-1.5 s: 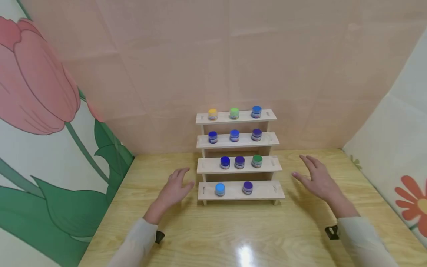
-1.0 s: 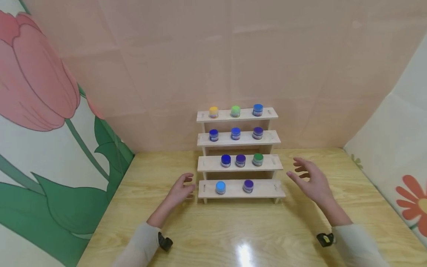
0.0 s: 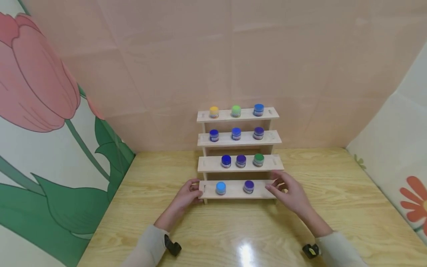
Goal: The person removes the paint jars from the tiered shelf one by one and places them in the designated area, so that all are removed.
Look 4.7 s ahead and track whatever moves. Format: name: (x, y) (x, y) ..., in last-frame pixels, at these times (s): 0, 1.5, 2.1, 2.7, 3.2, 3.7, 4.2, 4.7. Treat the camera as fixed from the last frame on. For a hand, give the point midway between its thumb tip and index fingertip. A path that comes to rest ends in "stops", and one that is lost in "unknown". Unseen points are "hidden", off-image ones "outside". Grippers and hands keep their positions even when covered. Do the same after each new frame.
purple-lidded paint jar: (249, 187) (249, 187) (248, 187) (253, 186) (269, 184) (283, 183) (294, 179) (298, 174)
right hand: (276, 179) (259, 185) (256, 186) (260, 187) (275, 185) (289, 182) (300, 178) (305, 172)

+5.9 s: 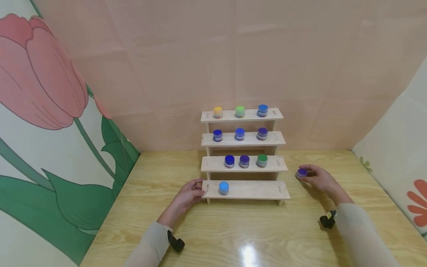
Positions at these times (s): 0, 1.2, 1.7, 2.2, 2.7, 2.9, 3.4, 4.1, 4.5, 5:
light blue paint jar: (223, 188) (223, 188) (223, 188) (223, 188) (223, 188) (223, 188) (224, 188) (229, 187) (243, 186) (262, 186)
right hand: (307, 172) (298, 176) (271, 184) (254, 184) (241, 183) (237, 184) (231, 188) (234, 187) (249, 187) (268, 185)

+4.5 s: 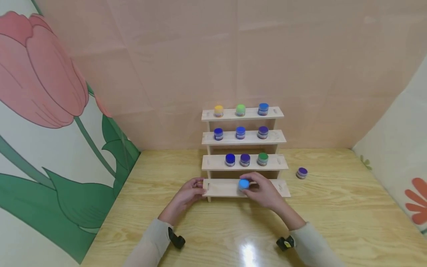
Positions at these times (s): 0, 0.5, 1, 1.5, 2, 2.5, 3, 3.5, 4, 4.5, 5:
light blue paint jar: (244, 185) (262, 184) (281, 184) (302, 181) (313, 179) (316, 178) (315, 173) stops
right hand: (249, 185) (269, 184) (288, 182) (309, 180) (320, 178) (323, 175) (321, 171) (321, 170) (324, 163) (311, 160) (296, 157)

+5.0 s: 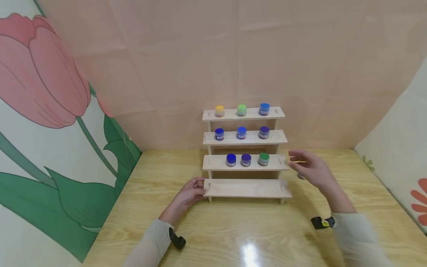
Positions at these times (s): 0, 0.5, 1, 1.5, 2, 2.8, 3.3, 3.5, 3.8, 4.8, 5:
dark green paint jar: (264, 159) (264, 159) (264, 159) (264, 159) (264, 159) (283, 161) (305, 164) (312, 166) (317, 168) (328, 173) (330, 174)
right hand: (297, 157) (284, 156) (276, 155) (271, 156) (269, 158) (288, 159) (311, 162) (319, 164) (324, 166) (334, 171) (335, 172)

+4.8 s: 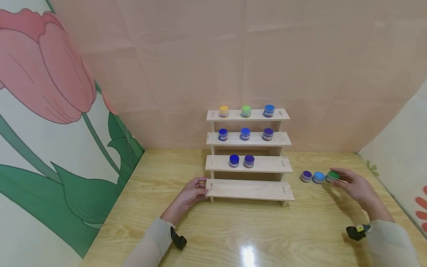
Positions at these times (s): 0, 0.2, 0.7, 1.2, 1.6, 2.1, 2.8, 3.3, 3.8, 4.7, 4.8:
right hand: (338, 175) (339, 176) (337, 175) (338, 174) (336, 168) (320, 164) (289, 161) (276, 159) (264, 157) (255, 159) (255, 160)

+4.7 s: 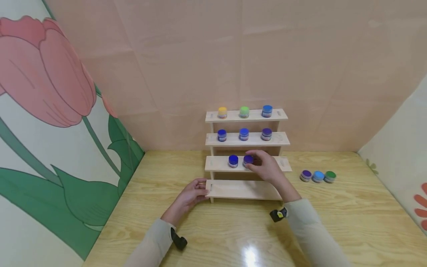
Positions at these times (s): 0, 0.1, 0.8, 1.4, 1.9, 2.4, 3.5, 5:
purple-lidded paint jar: (248, 161) (248, 161) (267, 162) (295, 169) (309, 175) (310, 181) (308, 186) (309, 185)
right hand: (254, 159) (254, 160) (273, 161) (299, 168) (314, 174) (317, 179) (315, 183) (263, 159)

